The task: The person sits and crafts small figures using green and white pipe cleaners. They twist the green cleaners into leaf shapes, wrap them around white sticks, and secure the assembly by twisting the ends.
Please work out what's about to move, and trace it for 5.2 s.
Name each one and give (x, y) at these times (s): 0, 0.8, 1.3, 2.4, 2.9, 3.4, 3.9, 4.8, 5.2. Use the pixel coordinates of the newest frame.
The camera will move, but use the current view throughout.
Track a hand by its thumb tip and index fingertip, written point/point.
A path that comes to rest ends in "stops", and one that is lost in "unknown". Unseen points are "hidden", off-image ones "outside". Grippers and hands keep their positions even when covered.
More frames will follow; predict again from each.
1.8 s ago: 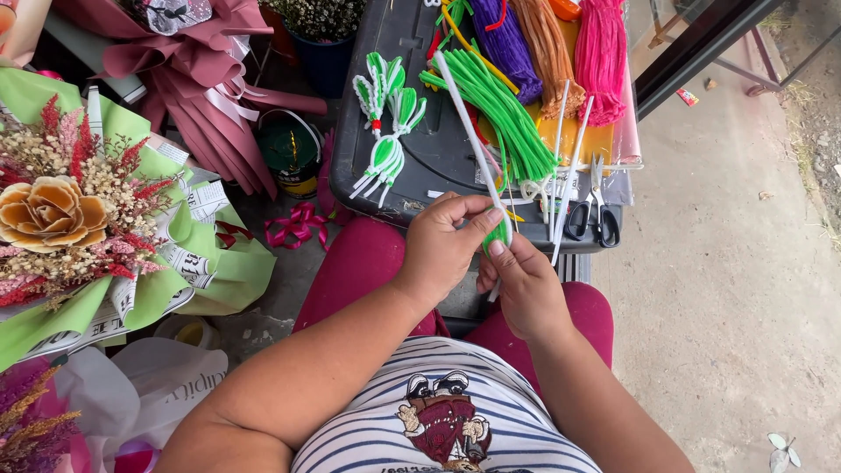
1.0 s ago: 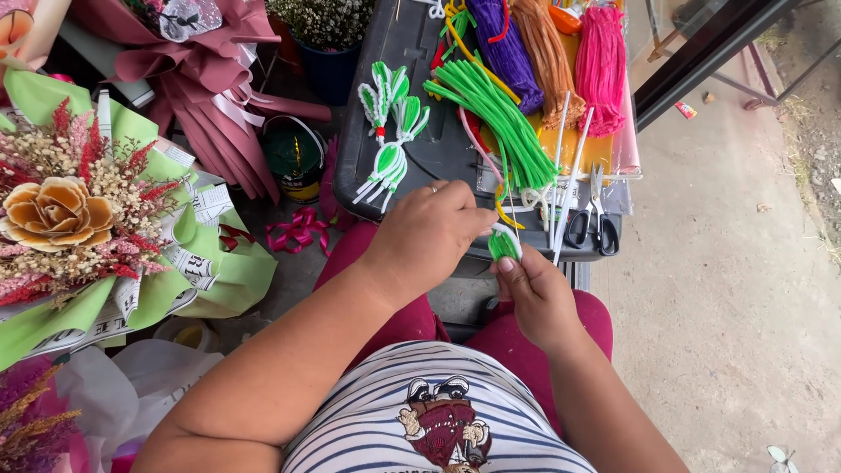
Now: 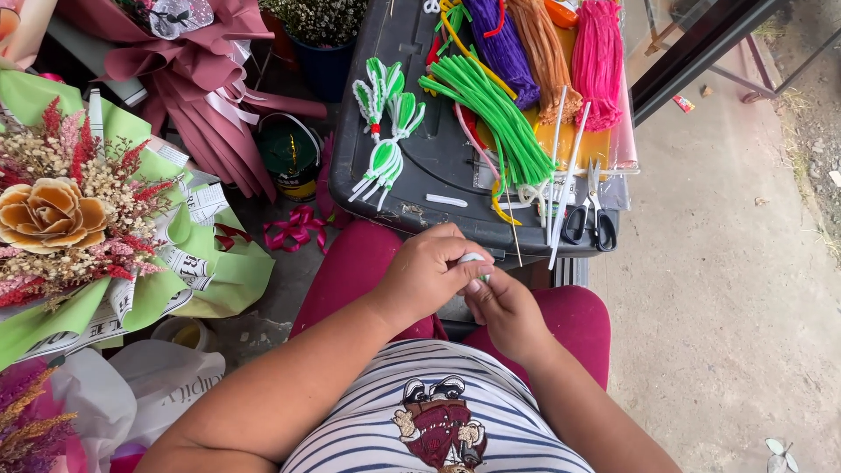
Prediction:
green and white pipe cleaner leaf: (474, 265) (455, 306) (447, 320) (449, 304) (502, 253) (489, 244) (489, 242) (471, 232) (469, 226)
left hand: (487, 261)/(486, 253) (457, 288)/(448, 294) (443, 297)/(432, 313) (362, 174)/(359, 171) (430, 199)/(431, 188) (498, 249)/(488, 250) (500, 245)/(486, 252) (499, 244)/(488, 249) (494, 231)/(485, 232)
right hand: (470, 279)/(469, 309) (464, 319)/(461, 339) (455, 331)/(458, 348) (457, 314)/(458, 334) (504, 269)/(487, 285) (490, 263)/(476, 282) (490, 268)/(481, 288) (493, 258)/(490, 271) (485, 260)/(505, 238)

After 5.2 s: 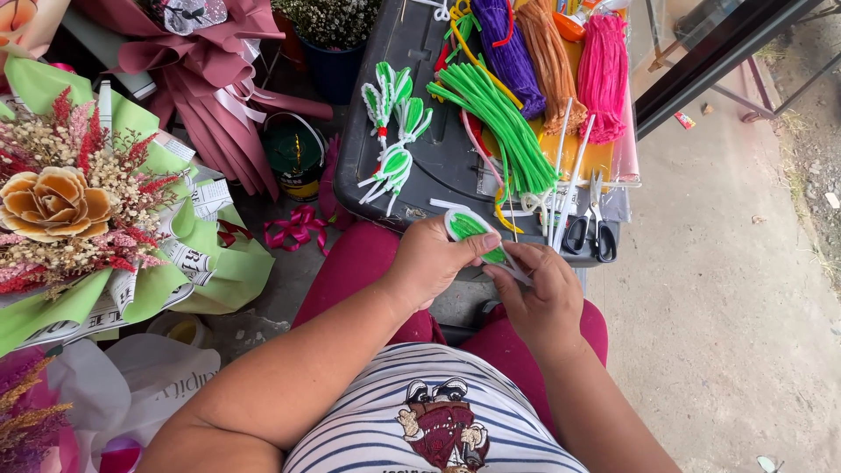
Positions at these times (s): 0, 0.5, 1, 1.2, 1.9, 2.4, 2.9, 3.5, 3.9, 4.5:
green and white pipe cleaner leaf: (473, 233) (477, 233) (474, 234) (483, 246) (475, 271) (480, 281) (463, 315) (458, 303) stops
left hand: (497, 238)/(489, 239) (500, 236)/(490, 234) (505, 243)/(495, 241) (488, 229)/(488, 214) (475, 278)/(464, 285) (479, 281)/(462, 293) (464, 320)/(459, 328) (461, 306)/(462, 316) stops
right hand: (488, 266)/(508, 246) (494, 259)/(511, 248) (501, 258)/(507, 255) (506, 256)/(510, 252) (491, 271)/(483, 272) (495, 276)/(488, 277) (469, 316)/(473, 309) (487, 296)/(483, 296) (468, 312)/(469, 309) (465, 310)/(467, 307)

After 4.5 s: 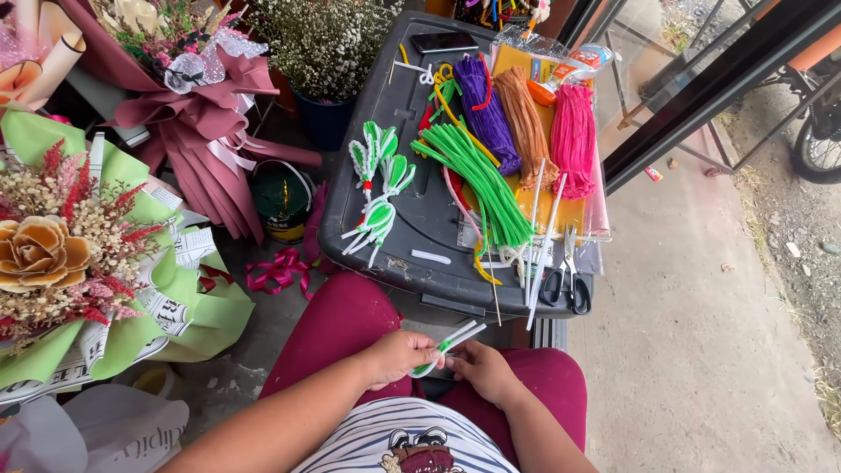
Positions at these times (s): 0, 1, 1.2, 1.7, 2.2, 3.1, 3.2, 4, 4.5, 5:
green and white pipe cleaner leaf: (438, 351) (439, 347) (441, 350) (460, 334) (481, 304) (495, 312) (497, 315) (502, 319) (510, 322) (496, 327)
left hand: (440, 354)/(441, 365) (441, 351)/(441, 363) (445, 352)/(447, 362) (467, 331)/(471, 342) (474, 313)/(467, 315) (479, 304)/(475, 301) (480, 304)/(476, 303) (494, 316)/(488, 321) (500, 330)/(496, 322) (499, 337)/(469, 346)
right hand: (445, 361)/(448, 357) (459, 347)/(457, 342) (453, 352)/(450, 336) (478, 331)/(486, 332) (480, 304)/(492, 308) (497, 310)/(496, 303) (493, 318)/(499, 306) (504, 332)/(493, 333) (513, 319)/(520, 318) (517, 338)/(501, 323)

